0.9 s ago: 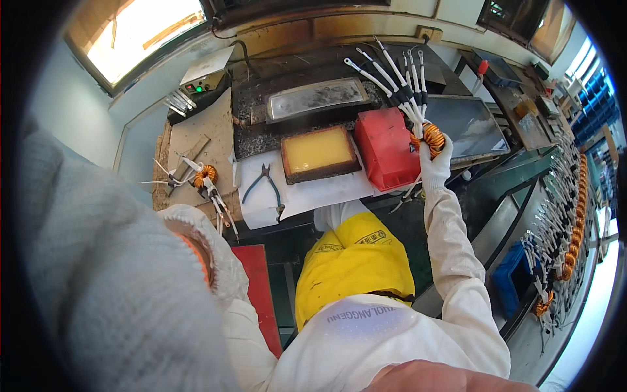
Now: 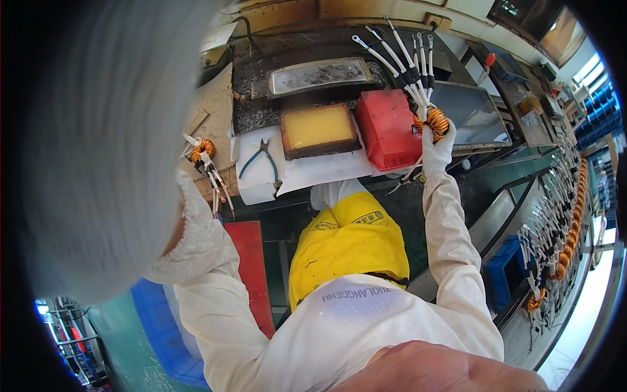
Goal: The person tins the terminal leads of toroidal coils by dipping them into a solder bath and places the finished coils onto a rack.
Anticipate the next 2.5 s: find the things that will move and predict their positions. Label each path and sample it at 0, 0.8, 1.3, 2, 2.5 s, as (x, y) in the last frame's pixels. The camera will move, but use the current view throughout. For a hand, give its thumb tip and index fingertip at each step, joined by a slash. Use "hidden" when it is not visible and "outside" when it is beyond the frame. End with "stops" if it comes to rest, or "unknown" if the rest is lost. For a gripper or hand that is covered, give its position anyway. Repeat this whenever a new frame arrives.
left hand: (268, 59)/(250, 11) (228, 55)/(209, 11) (252, 53)/(237, 6) (408, 124)/(422, 103) (418, 118)/(431, 103)

